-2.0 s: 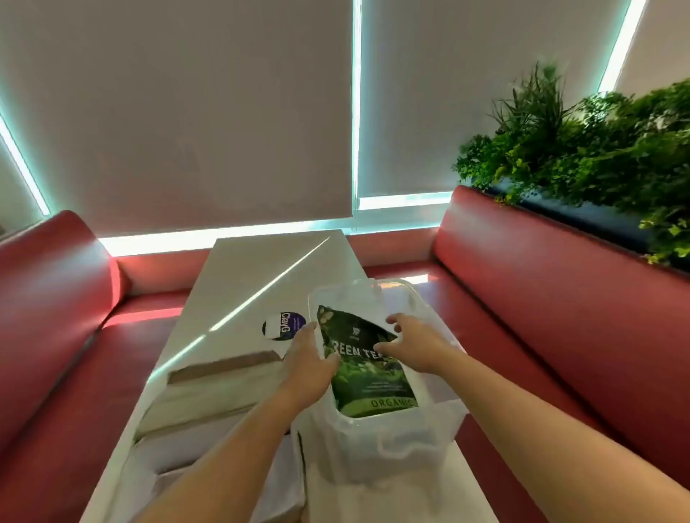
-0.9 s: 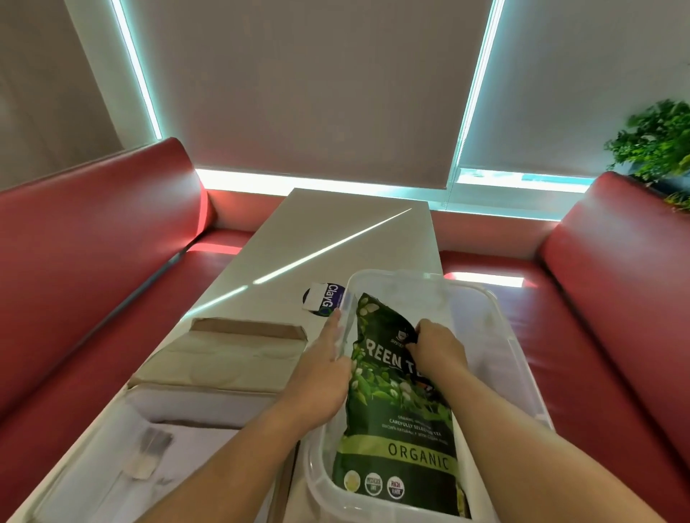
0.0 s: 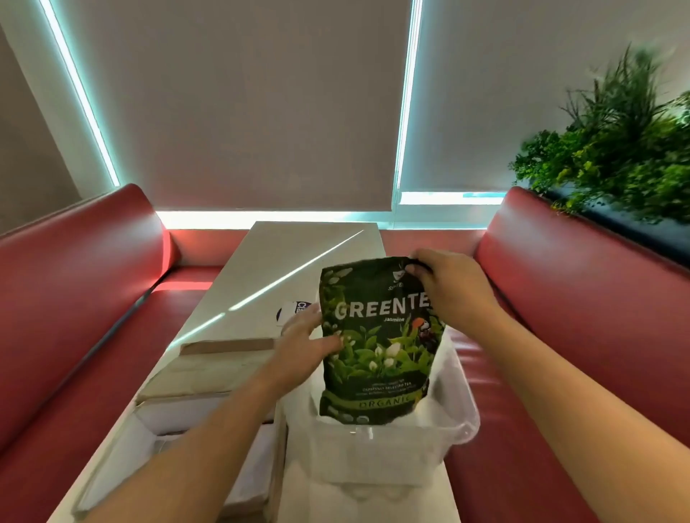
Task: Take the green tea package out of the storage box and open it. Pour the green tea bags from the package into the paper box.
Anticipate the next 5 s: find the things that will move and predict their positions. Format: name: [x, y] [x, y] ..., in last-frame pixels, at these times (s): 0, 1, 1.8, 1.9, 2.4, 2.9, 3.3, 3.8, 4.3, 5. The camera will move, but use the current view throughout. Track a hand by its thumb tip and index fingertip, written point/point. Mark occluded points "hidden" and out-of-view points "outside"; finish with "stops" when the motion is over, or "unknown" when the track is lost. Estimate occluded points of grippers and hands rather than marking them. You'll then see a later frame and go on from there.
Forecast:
green tea pouch: [377, 340] outside outside outside outside outside outside outside outside outside
left hand: [352, 331]/[347, 313] outside/[194, 498] outside outside outside outside [195, 506]/outside outside outside outside
right hand: [408, 260]/[404, 265] [273, 461]/[270, 451] outside outside outside outside outside outside outside outside

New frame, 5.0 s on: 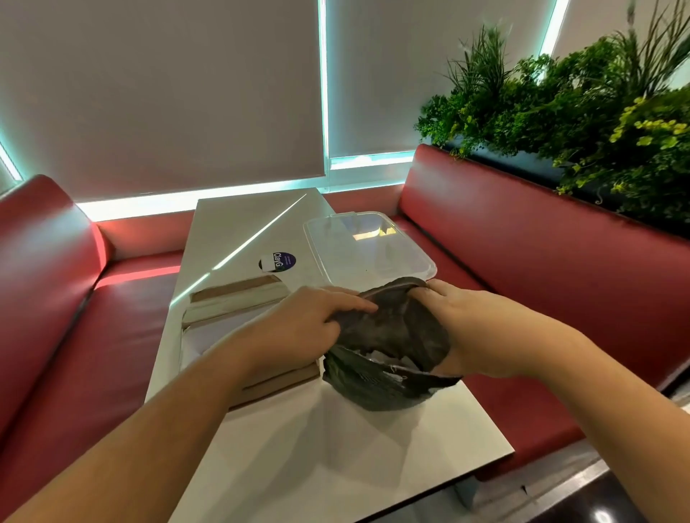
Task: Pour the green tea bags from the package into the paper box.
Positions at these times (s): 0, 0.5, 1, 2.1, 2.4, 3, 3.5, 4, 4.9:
green tea pouch: [388, 350] [386, 365] [345, 295] [223, 216] [217, 202] [236, 265] [255, 290] [259, 287] [213, 220]
left hand: [333, 317]/[381, 302] [338, 345]/[379, 311] [276, 257]/[337, 224] [161, 209]/[186, 165] [165, 198]/[183, 167] [198, 268]/[219, 235] [220, 279]/[222, 294] [229, 277]/[231, 289] [149, 185]/[156, 187]
right hand: [420, 370]/[403, 295] [408, 383]/[380, 309] [371, 299]/[335, 223] [263, 200]/[238, 172] [254, 191]/[234, 161] [257, 249]/[244, 230] [285, 260]/[262, 239] [290, 262]/[264, 243] [287, 248]/[256, 216]

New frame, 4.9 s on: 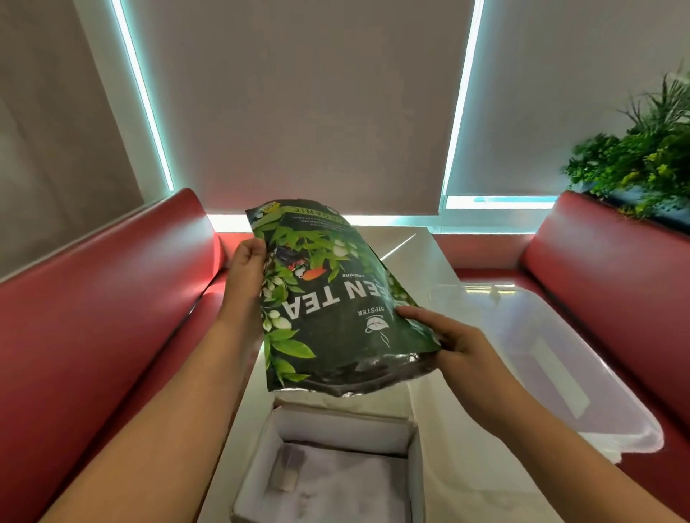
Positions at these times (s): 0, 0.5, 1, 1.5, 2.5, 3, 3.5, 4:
green tea pouch: [334, 302] [341, 357] [350, 367] [354, 328] [345, 329] [342, 333] [340, 376] [341, 384]
left hand: [269, 241]/[276, 247] [289, 323]/[305, 331] [303, 310]/[321, 319] [336, 289]/[329, 272] [318, 287]/[325, 278] [314, 297]/[320, 283] [318, 346]/[317, 347] [319, 358]/[303, 344]
right hand: [425, 361]/[394, 313] [398, 385]/[374, 338] [371, 337]/[378, 312] [369, 304]/[382, 269] [362, 291]/[381, 271] [363, 302]/[380, 284] [356, 342]/[360, 341] [380, 348]/[380, 339]

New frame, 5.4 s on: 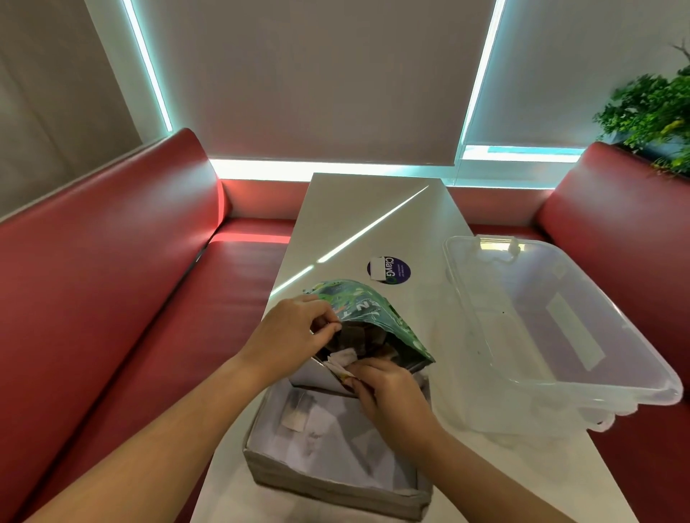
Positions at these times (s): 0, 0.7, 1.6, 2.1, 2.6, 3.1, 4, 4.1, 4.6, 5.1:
green tea pouch: [364, 324] [367, 328] [370, 320] [370, 318] [370, 315] [371, 326] [376, 314] [375, 311] [369, 304] [382, 307]
pair of white tea bags: [343, 367] [343, 422] [361, 459] stops
bunch of tea bags with yellow tags: hidden hidden hidden hidden [364, 345] [342, 413] [347, 426] stops
left hand: [338, 327]/[338, 328] [340, 314]/[335, 314] [340, 313]/[340, 312] [344, 313]/[346, 313] [345, 311]/[345, 310] [345, 303]/[344, 304] [349, 305]/[350, 304] [349, 300]/[350, 299] [348, 279]/[350, 281] [358, 291]/[359, 292]
right hand: [347, 380]/[340, 373] [353, 435]/[343, 421] [358, 368]/[348, 328] [361, 360]/[350, 329] [384, 361]/[364, 339] [363, 417]/[343, 402] [359, 355]/[347, 322] [359, 356]/[347, 311] [354, 334]/[350, 327] [371, 342]/[361, 341]

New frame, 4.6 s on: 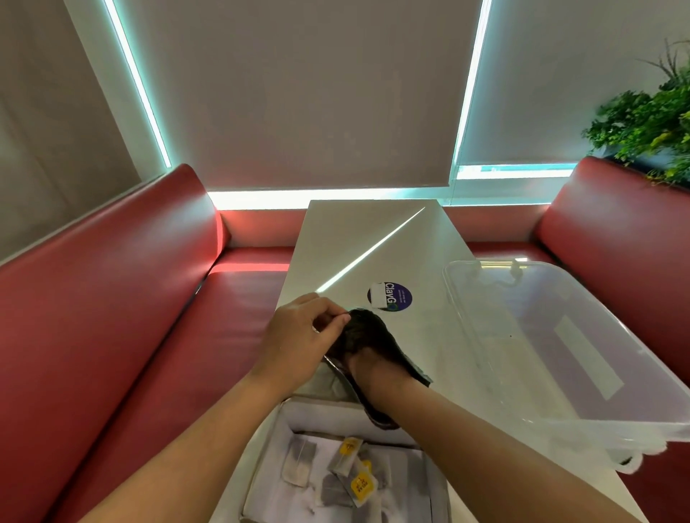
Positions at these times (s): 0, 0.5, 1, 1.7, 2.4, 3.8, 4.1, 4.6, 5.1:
green tea pouch: [369, 343] [382, 345] [378, 356] [381, 348] [375, 348] [385, 352] [387, 348] [387, 346] [388, 361]
white tea bag: hidden [363, 372] [340, 473] stops
tea bags with yellow tag: hidden hidden hidden hidden [376, 376] [312, 493] stops
bunch of tea bags with yellow tags: hidden hidden hidden hidden hidden hidden hidden [374, 394] [383, 512]
left hand: [345, 317]/[347, 320] [356, 329]/[358, 330] [355, 337]/[356, 334] [357, 326]/[359, 327] [358, 331]/[359, 330] [353, 339]/[378, 310] [357, 335]/[383, 310] [352, 331]/[376, 307] [350, 339]/[372, 310]
right hand: [355, 371]/[352, 363] [373, 384]/[363, 382] [386, 396]/[372, 380] [347, 364]/[353, 341] [387, 388]/[377, 382] [360, 383]/[366, 348] [373, 365]/[371, 363] [397, 407]/[372, 391] [386, 478]/[376, 469]

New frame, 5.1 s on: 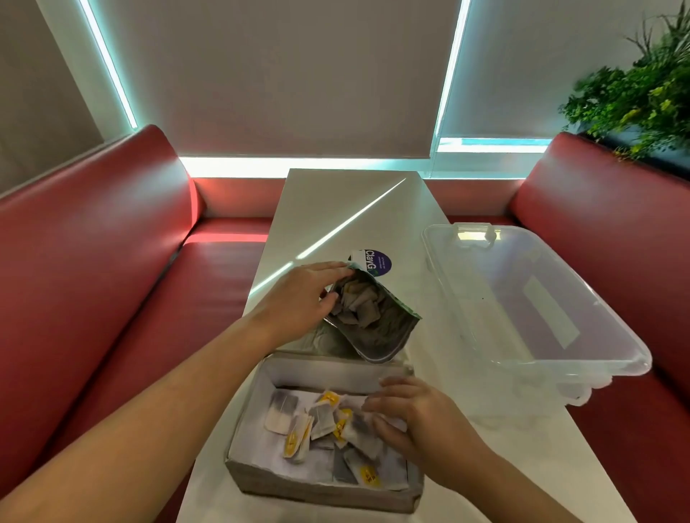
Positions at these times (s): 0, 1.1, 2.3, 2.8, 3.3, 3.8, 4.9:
green tea pouch: [369, 313] [368, 288] [372, 303] [374, 305] [359, 309] [340, 309] [333, 241]
bunch of tea bags with yellow tags: hidden hidden [342, 403] [318, 428] stops
left hand: [332, 292]/[354, 265] [341, 272]/[363, 247] [329, 283]/[358, 258] [331, 286]/[360, 259] [315, 293]/[337, 266] [297, 298]/[298, 310] [275, 223]/[283, 232]
right hand: [366, 416]/[356, 409] [341, 297]/[342, 292] [353, 411]/[350, 412] [346, 451]/[315, 438] [379, 332]/[393, 291] [401, 308]/[375, 293] [395, 314]/[386, 257]

